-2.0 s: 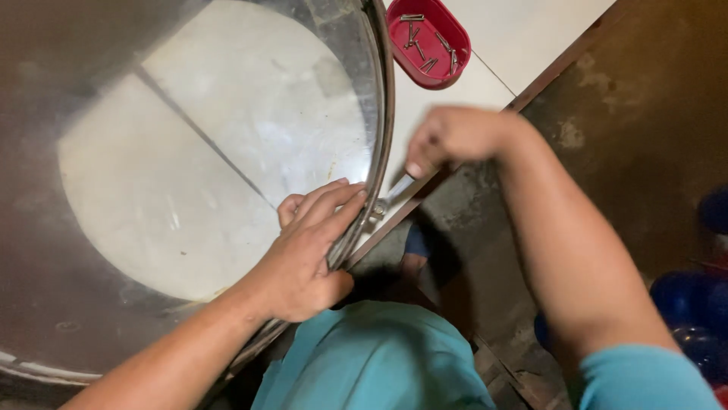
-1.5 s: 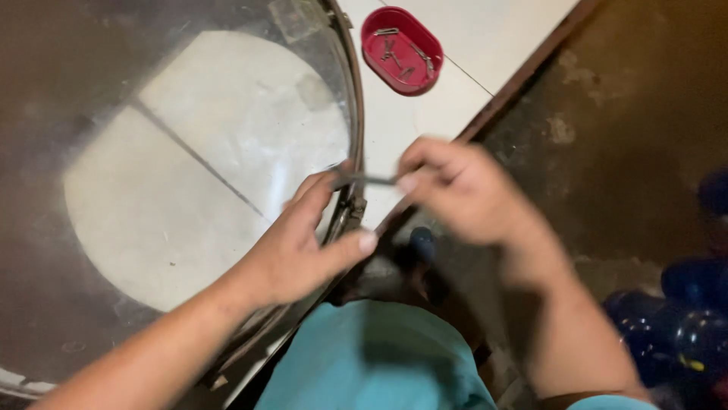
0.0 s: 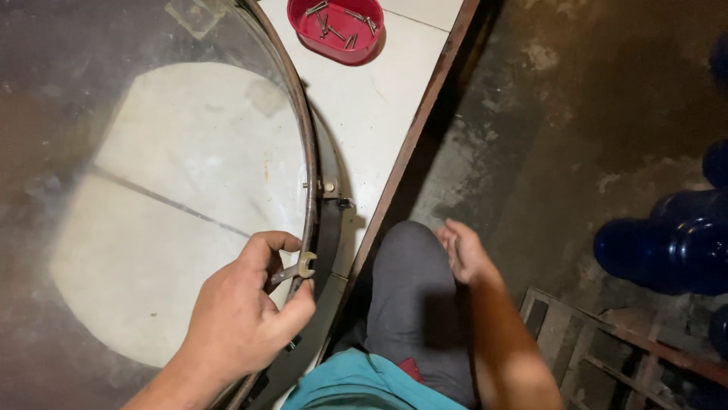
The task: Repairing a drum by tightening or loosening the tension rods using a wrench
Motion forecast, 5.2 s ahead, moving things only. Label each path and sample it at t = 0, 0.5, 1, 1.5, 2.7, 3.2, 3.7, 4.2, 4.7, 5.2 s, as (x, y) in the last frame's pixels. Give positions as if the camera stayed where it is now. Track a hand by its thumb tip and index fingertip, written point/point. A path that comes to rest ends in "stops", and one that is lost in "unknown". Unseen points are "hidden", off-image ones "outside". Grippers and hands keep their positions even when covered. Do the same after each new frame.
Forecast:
silver open-end wrench: (284, 274) (282, 278) (319, 285) (370, 224) (374, 150) (396, 132) (374, 221) (350, 230) (405, 215) (349, 131)
metal drum tension rod: (329, 187) (329, 187) (329, 187) (329, 187) (340, 182) (333, 180) (333, 180) (331, 186) (370, 188) (335, 178)
left hand: (305, 291)/(295, 254) (311, 288)/(292, 264) (308, 272)/(354, 213) (348, 297)/(296, 229) (315, 300)/(306, 230) (325, 289)/(311, 233) (316, 306)/(309, 238) (301, 312)/(308, 240) stops
right hand: (448, 225)/(431, 236) (459, 220)/(444, 219) (352, 325)/(344, 323) (389, 249)/(388, 278) (387, 137)/(401, 138) (432, 144)/(438, 146) (396, 248)/(400, 268) (355, 267)/(359, 286) (435, 252)/(427, 239) (348, 98)/(355, 94)

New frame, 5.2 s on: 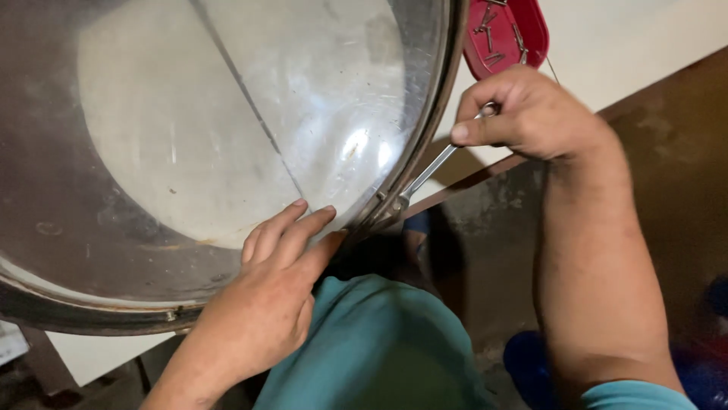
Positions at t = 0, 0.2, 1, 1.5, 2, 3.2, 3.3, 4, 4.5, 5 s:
silver open-end wrench: (436, 164) (516, 173) (405, 253) (378, 250) (435, 231) (411, 253) (407, 252) (420, 239) (430, 172) (433, 239)
left hand: (296, 286)/(340, 236) (294, 290)/(338, 238) (278, 294)/(336, 239) (285, 286)/(335, 237) stops
right hand: (459, 140)/(467, 140) (546, 170)/(545, 175) (413, 296)/(395, 285) (363, 281)/(347, 287) (452, 252)/(445, 256) (424, 293)/(409, 298) (416, 290)/(403, 295) (433, 263)/(421, 272) (458, 146)/(477, 154) (456, 268)/(445, 280)

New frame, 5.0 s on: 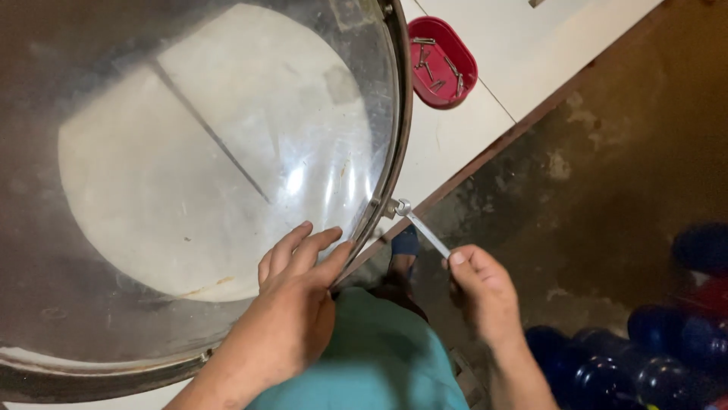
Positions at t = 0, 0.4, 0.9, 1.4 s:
silver open-end wrench: (429, 236) (421, 244) (405, 246) (422, 180)
right hand: (455, 255)/(448, 269) (445, 268)/(434, 285) (416, 278)/(411, 290) (437, 158)/(451, 163)

